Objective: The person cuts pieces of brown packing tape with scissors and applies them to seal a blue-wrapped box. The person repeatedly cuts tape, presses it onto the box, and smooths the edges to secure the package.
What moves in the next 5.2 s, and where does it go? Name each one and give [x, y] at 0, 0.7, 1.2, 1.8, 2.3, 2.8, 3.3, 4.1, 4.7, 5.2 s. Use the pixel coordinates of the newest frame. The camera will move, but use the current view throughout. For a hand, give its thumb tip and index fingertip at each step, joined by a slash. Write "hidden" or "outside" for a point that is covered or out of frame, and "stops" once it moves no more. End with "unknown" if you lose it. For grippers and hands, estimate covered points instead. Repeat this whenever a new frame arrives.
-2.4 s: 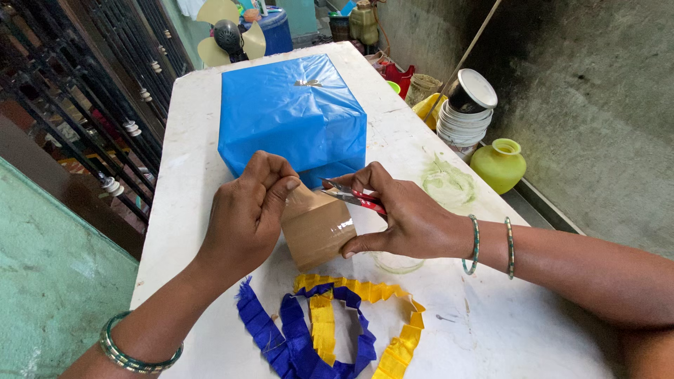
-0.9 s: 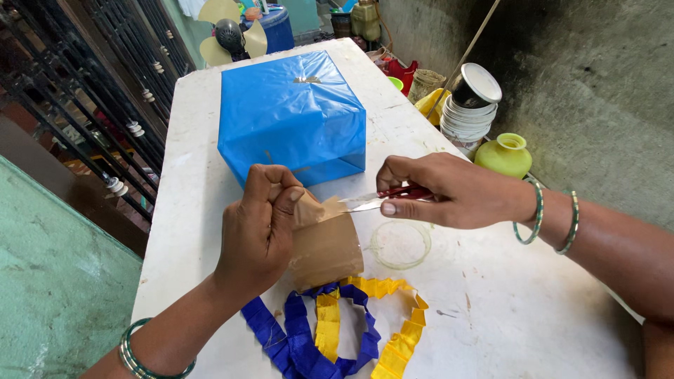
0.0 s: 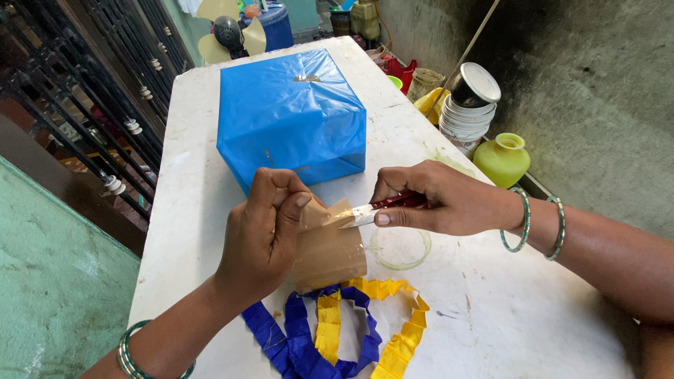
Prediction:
brown packing tape roll: [327, 254] [327, 254] [333, 257] [337, 263] [341, 267] [353, 288] [359, 290] [356, 295] [356, 296] [360, 300]
red-handled snips: [379, 208] [379, 205] [374, 211] [370, 216] [372, 218] [374, 223] [380, 224] [376, 231] stops
wide piece of brown tape: hidden hidden hidden hidden hidden [338, 243] [341, 245] [336, 256] stops
left hand: [303, 193]/[298, 189] [302, 194]/[298, 192] [312, 203]/[304, 198] [312, 205]/[304, 201] [313, 206]/[308, 202] [327, 221]/[319, 215] [331, 227]/[318, 222] [332, 241]/[316, 234] [326, 242]/[312, 235] [332, 228]/[326, 218]
right hand: [379, 225]/[382, 217] [375, 222]/[384, 216] [372, 229]/[376, 214] [365, 237]/[374, 222] [370, 237]/[379, 223] [370, 249]/[371, 230] [379, 245]/[383, 228] [367, 262]/[364, 241] [363, 263]/[364, 245] [355, 267]/[369, 246]

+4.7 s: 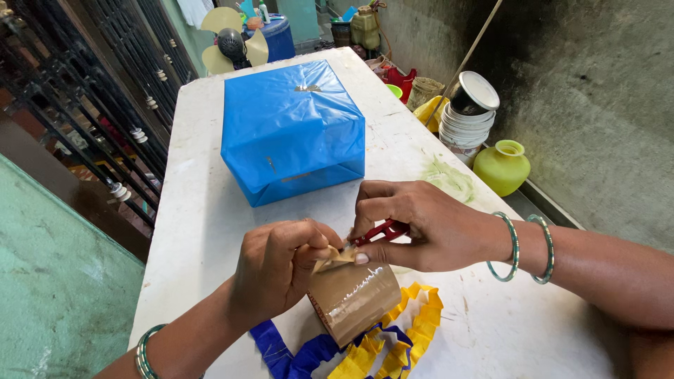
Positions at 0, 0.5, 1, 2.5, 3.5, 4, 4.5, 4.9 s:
brown packing tape roll: [354, 297] [358, 301] [359, 285] [407, 194] [409, 181] stops
red-handled snips: [374, 234] [372, 237] [368, 221] [394, 137] [347, 236] [354, 223] [353, 222] [351, 216]
wide piece of brown tape: [334, 258] [331, 257] [286, 199] [297, 210] [328, 232] [330, 224] [301, 209] [331, 232]
left hand: [325, 244]/[312, 237] [330, 230]/[325, 221] [266, 172]/[271, 169] [284, 188]/[294, 202] [330, 210]/[327, 228] [319, 206]/[323, 222] [287, 189]/[293, 203] [326, 216]/[328, 223]
right hand: [361, 264]/[362, 247] [353, 268]/[366, 248] [370, 241]/[370, 227] [409, 166]/[417, 132] [335, 252]/[348, 227] [333, 245]/[349, 225] [333, 244]/[346, 228] [333, 235]/[350, 219]

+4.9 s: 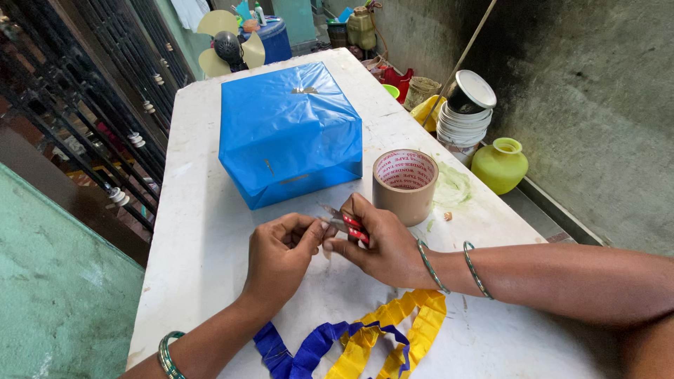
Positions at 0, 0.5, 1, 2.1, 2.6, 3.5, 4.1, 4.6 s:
red-handled snips: [347, 224] [357, 209] [355, 210] [367, 211] [367, 208] [361, 210] [347, 232] [358, 212]
wide piece of brown tape: [326, 240] [324, 235] [326, 238] [325, 224] [316, 221] [313, 225] [314, 248] [329, 226]
left hand: [321, 224]/[324, 231] [320, 219]/[320, 227] [322, 222]/[323, 230] [309, 214]/[314, 221] [293, 210]/[297, 223] [293, 210]/[308, 226] [305, 215]/[309, 241] [331, 235]/[334, 215]
right hand: [329, 244]/[346, 226] [332, 236]/[349, 223] [333, 236]/[347, 223] [339, 230]/[354, 217] [339, 228]/[357, 218] [330, 232]/[343, 218] [332, 253]/[338, 237] [340, 223]/[348, 213]

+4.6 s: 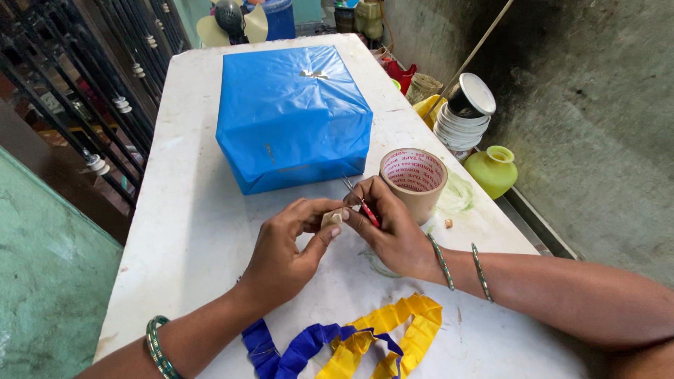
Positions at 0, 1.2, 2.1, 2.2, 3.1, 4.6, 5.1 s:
red-handled snips: [363, 206] [344, 237] [342, 241] [341, 242] [389, 210] [383, 196] [375, 205]
wide piece of brown tape: [334, 218] [318, 199] [325, 222] hidden hidden [350, 216] [343, 224]
left hand: [337, 228]/[341, 207] [312, 212]/[316, 193] [325, 241]/[299, 165] [324, 241]/[294, 162] [323, 216]/[334, 205] [340, 234]/[352, 205] [340, 231]/[340, 220]
right hand: [344, 216]/[353, 206] [338, 253]/[314, 203] [354, 248]/[330, 224] [351, 250]/[329, 227] [368, 214]/[365, 219] [356, 218]/[365, 214] [355, 222]/[341, 219]

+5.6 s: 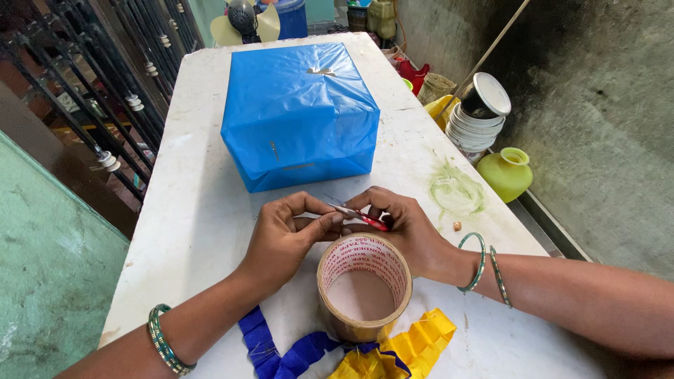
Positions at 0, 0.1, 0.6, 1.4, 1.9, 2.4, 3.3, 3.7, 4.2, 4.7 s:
brown packing tape roll: [363, 287] [363, 287] [363, 287] [363, 287] [363, 287] [363, 287] [328, 259] [318, 258] [310, 257] [316, 246]
red-handled snips: [359, 216] [360, 216] [368, 212] [367, 221] [371, 216] [436, 137] [419, 190] [423, 151] [406, 171] [381, 236]
wide piece of brown tape: [346, 218] [345, 218] [345, 216] hidden hidden [419, 146] [369, 179] [388, 158] stops
left hand: [332, 217]/[336, 215] [333, 217]/[335, 216] [332, 228]/[344, 208] [334, 221]/[342, 221] [326, 211]/[325, 205] [299, 286]/[350, 256] [318, 227]/[306, 235] [281, 207]/[276, 236] [273, 189]/[268, 230] [334, 226]/[318, 233]
right hand: [350, 240]/[344, 217] [350, 238]/[347, 220] [357, 222]/[352, 220] [351, 236]/[348, 219] [358, 230]/[353, 215] [428, 145]/[425, 144] [393, 188]/[379, 184] [445, 163]/[425, 153] [432, 181]/[407, 163] [369, 246]/[342, 208]

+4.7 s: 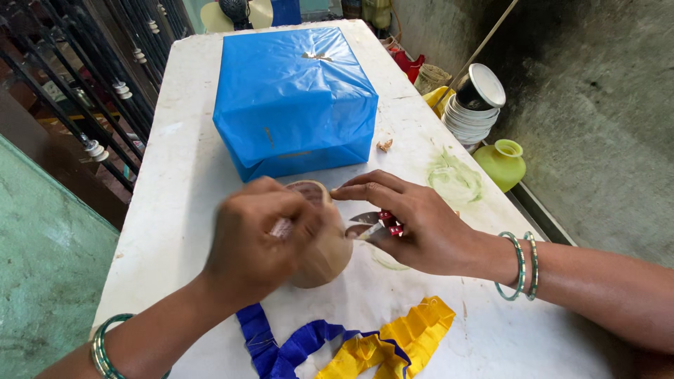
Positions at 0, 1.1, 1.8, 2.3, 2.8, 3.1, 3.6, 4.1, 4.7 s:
brown packing tape roll: [312, 235] [328, 208] [324, 208] [324, 209] [308, 199] [305, 207] [301, 213] [350, 238] [386, 206]
red-handled snips: [377, 224] [366, 268] [383, 250] [367, 263] [363, 283] [374, 302] [410, 239] [433, 145] [446, 123]
narrow strip of brown tape: hidden hidden hidden hidden [343, 238] [343, 254] [370, 244] [388, 152] [408, 133]
left hand: [330, 213]/[314, 222] [336, 265]/[343, 242] [320, 256]/[332, 220] [336, 249]/[346, 234] [306, 189]/[321, 201] [302, 183]/[314, 203] [298, 179]/[308, 211] [326, 199]/[340, 213] [354, 222]/[365, 215]
right hand: [365, 235]/[338, 197] [374, 262]/[358, 226] [383, 241]/[372, 213] [379, 255]/[371, 217] [377, 269]/[357, 241] [375, 281]/[364, 262] [390, 233]/[401, 226] [397, 149]/[392, 152] [416, 147]/[400, 114]

